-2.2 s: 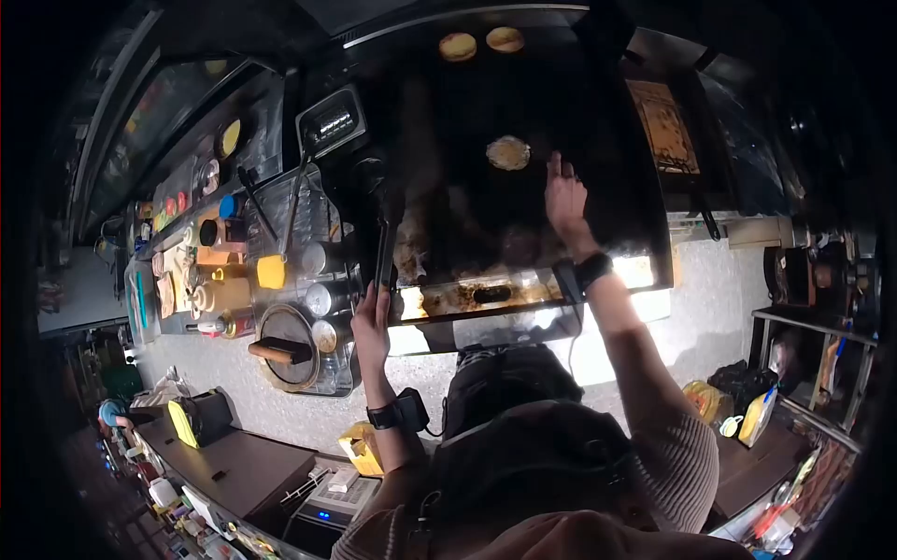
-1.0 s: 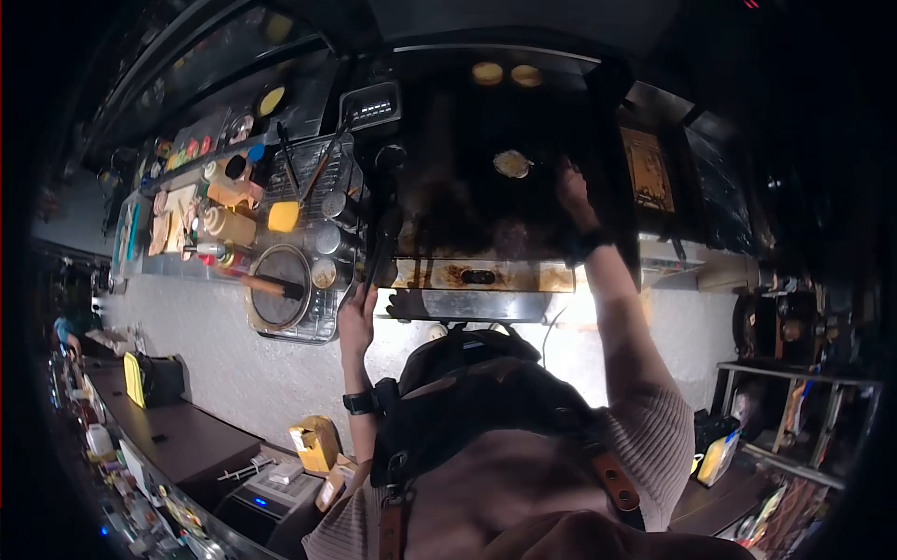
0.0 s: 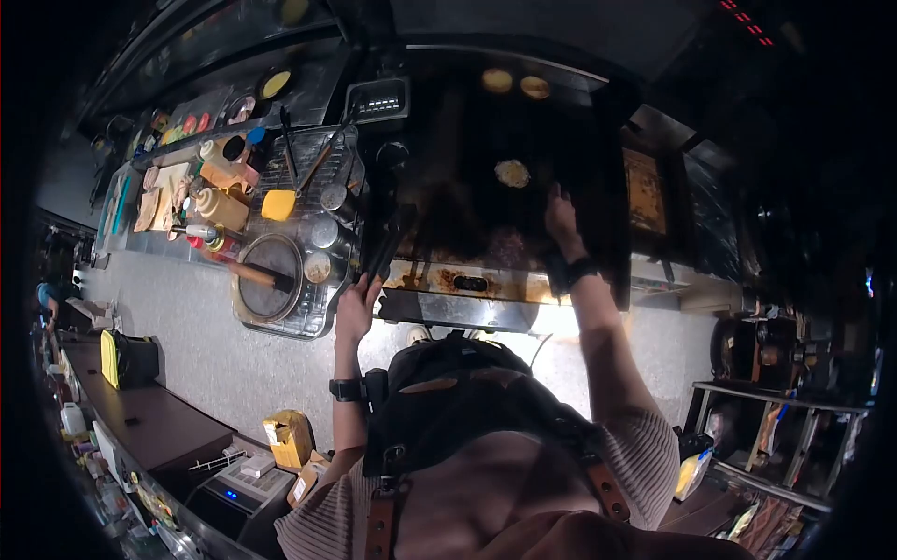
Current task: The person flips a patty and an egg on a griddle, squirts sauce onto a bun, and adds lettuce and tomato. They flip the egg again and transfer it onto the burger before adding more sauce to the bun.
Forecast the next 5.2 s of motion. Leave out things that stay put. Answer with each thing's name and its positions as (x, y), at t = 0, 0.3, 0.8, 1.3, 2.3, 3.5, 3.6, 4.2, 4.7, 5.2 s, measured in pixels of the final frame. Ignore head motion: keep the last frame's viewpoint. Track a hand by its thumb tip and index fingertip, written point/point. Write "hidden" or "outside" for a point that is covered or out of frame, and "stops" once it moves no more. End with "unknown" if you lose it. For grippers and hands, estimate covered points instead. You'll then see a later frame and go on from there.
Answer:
wide metal scraper with wooden handle: (555, 185) (568, 199) (584, 311) (572, 309) (574, 303) (574, 303) (574, 303) (574, 303) hidden hidden
steel tongs: (387, 246) (390, 248) (403, 248) (422, 236) (539, 228) (560, 123) (572, 120) (484, 41) (165, 155) (184, 193)
toasted bun half: (534, 87) (534, 87) (534, 87) (534, 87) (534, 87) (538, 84) (544, 81) (385, 20) (109, 196) (143, 211)
left hand: (378, 283)/(366, 275) (377, 283)/(365, 276) (391, 277)/(372, 269) (412, 262)/(399, 260) (510, 273)/(507, 250) (359, 323)/(351, 316) (347, 327)/(341, 318) (209, 424)/(205, 414) (165, 449)/(162, 441) (114, 400)/(114, 396)
right hand: (552, 198)/(556, 182) (565, 206)/(569, 190) (595, 331)/(588, 325) (586, 323)/(578, 321) (517, 259)/(489, 258) (551, 119)/(568, 122) (555, 121)/(576, 128) (412, 106)/(439, 89) (119, 235)/(127, 232) (137, 233)/(143, 220)

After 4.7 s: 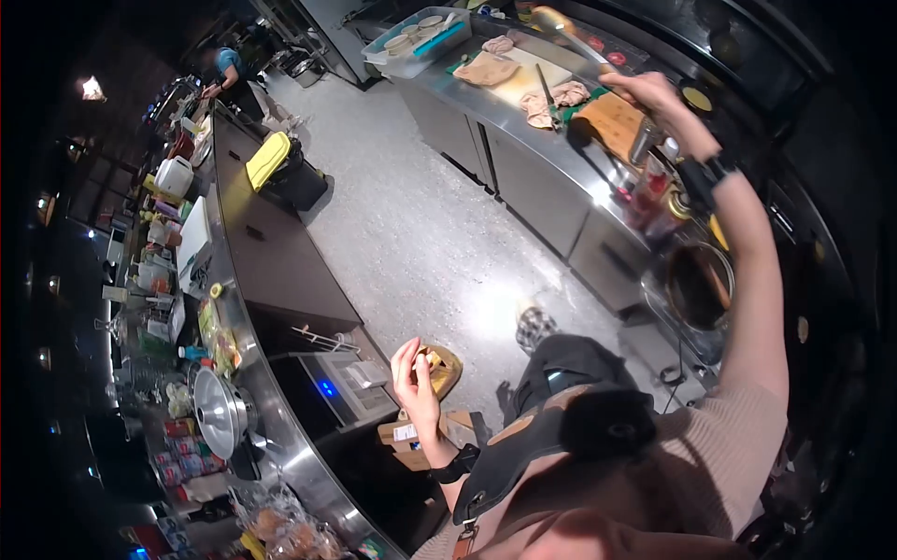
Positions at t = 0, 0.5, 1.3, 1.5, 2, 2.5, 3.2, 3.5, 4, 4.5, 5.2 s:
steel tongs: (589, 52) (504, 75) (566, 121) (590, 132) stops
toasted bun half: (552, 20) (487, 66) stops
red sauce bottle: (648, 193) (648, 193) (648, 193) (648, 193) (648, 193) (636, 220) (486, 5) (487, 29) (481, 27) stops
left hand: (420, 357)/(418, 341) (324, 213)/(323, 208) (484, 106)/(494, 111) (552, 111)/(558, 114) (580, 108)/(582, 115) (546, 86)/(546, 82) (462, 79)/(467, 72) (443, 70)/(446, 66) stops
right hand: (606, 81)/(626, 93) (497, 80)/(513, 77) (537, 118)/(559, 122) (559, 128)/(583, 130) (591, 139)/(606, 148) (644, 229)/(644, 221) (486, 10)/(506, 7) (490, 31)/(507, 30) stops

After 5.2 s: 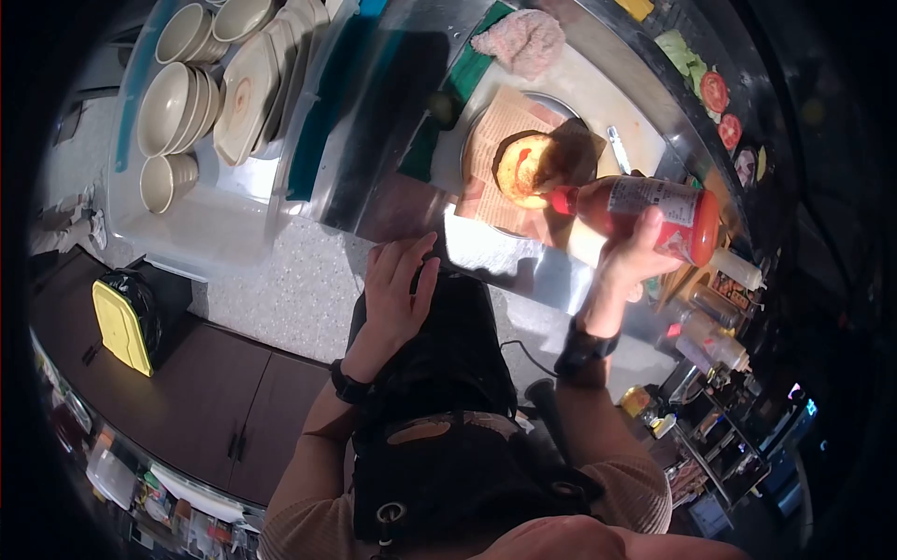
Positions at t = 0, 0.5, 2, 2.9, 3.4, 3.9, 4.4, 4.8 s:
red sauce bottle: (642, 213) (647, 167) (694, 337) stops
tomato slice with lettuce leaf: (713, 91) (713, 91) (713, 91) (713, 91) (700, 84) (711, 86) (660, 140) (548, 159)
left hand: (432, 262)/(432, 236) (426, 263)/(426, 237) (681, 308)/(692, 293) (538, 288)/(539, 235) (449, 284)/(427, 233) (514, 273)/(499, 228) (669, 126)/(653, 121) (529, 138)/(519, 131)
right hand: (653, 203)/(680, 191) (664, 153)/(691, 152) (691, 337)/(678, 306) (759, 149)/(781, 138) (718, 93)/(721, 88) (729, 94)/(729, 95) (703, 158)/(695, 143) (598, 168)/(584, 170)

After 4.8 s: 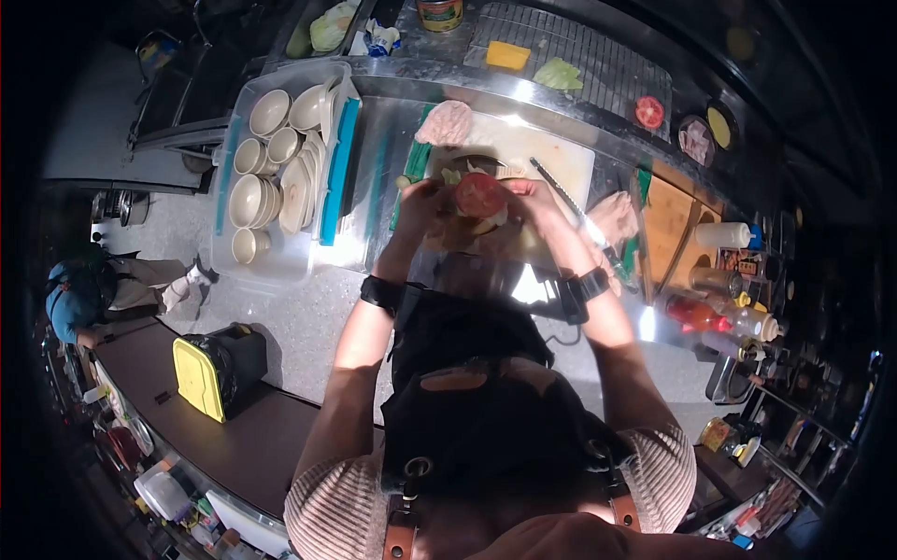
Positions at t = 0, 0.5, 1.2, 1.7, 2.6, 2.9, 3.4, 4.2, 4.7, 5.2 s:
tomato slice with lettuce leaf: (478, 196) (475, 208) (475, 209) (474, 210) (520, 237) (520, 237) hidden hidden hidden hidden
fryer basket with fried pieces: hidden hidden hidden hidden hidden hidden (814, 319) (823, 317) (836, 323) (835, 310)
left hand: (447, 185)/(447, 184) (445, 199)/(443, 191) (454, 200)/(452, 200) (447, 197)/(441, 195) (732, 472)/(733, 474) (789, 497)/(787, 497) (804, 341)/(797, 345) (814, 344)/(812, 346) (831, 357)/(829, 363) (832, 358)/(829, 362)
right hand: (495, 187)/(493, 193) (498, 200)/(495, 198) (493, 199)/(493, 199) (494, 200)/(501, 197) (729, 486)/(735, 479) (778, 455)/(780, 449) (771, 470)/(769, 468) (846, 368)/(848, 363) unknown

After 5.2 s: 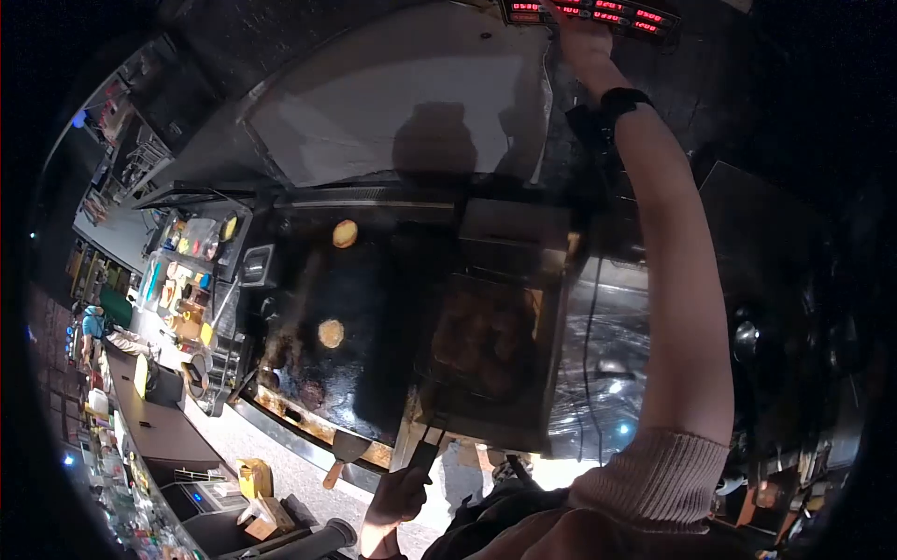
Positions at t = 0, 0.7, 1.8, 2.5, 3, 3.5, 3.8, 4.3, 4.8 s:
fryer basket with fried pieces: (479, 340) (463, 363) (498, 328) (504, 311) (498, 316) stops
left hand: (423, 472)/(428, 483) (425, 462)/(425, 447) (464, 426)/(475, 427) (472, 398)/(477, 411) (448, 412)/(470, 421) (392, 532)/(398, 534) outside outside (224, 489)/(228, 487)
right hand: (566, 34)/outside (487, 400)/(514, 415) (454, 449)/(457, 446) (476, 396)/(471, 412) (487, 385)/(473, 394) (478, 516)/(481, 517) (456, 531)/(455, 521) (389, 532)/(392, 529) (375, 491)/(374, 493)

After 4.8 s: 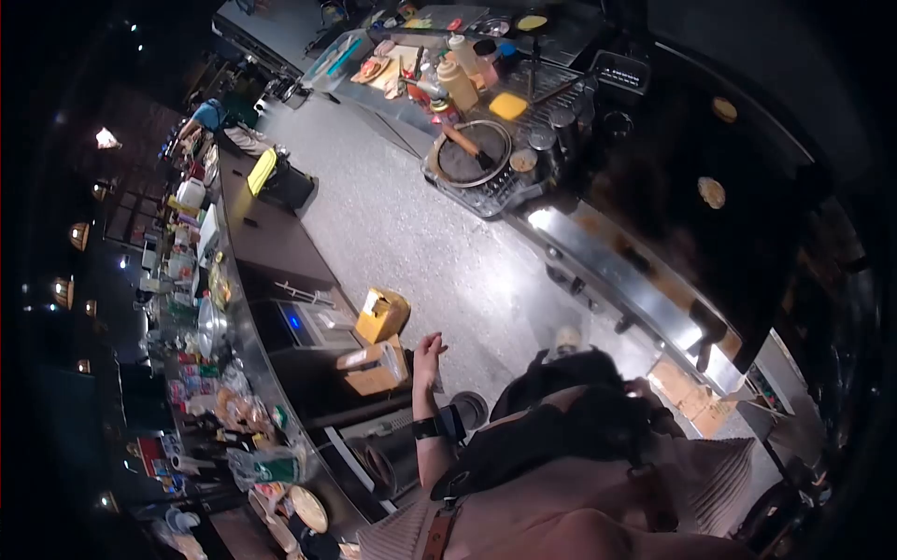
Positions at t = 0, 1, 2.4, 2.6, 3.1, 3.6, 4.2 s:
wide metal scraper with wooden handle: (708, 330) (708, 330) (708, 338) (707, 341) (700, 326) (698, 309) (699, 300)
long dark-tipped metal tongs: (547, 84) (547, 84) (556, 69) (556, 71) (541, 59) (548, 23) (589, 142)
left hand: (439, 338)/(441, 335) (562, 174)/(569, 184) (569, 98)/(555, 89) (561, 98)/(552, 91) (545, 85)/(529, 77) (521, 49)/(536, 59) (563, 150)/(568, 174)
right hand: (624, 385)/(619, 387) (695, 370)/(700, 384) (697, 352)/(694, 363) (695, 352)/(693, 363) (687, 343)/(689, 353) (686, 328)/(689, 336) (687, 317)/(691, 324)

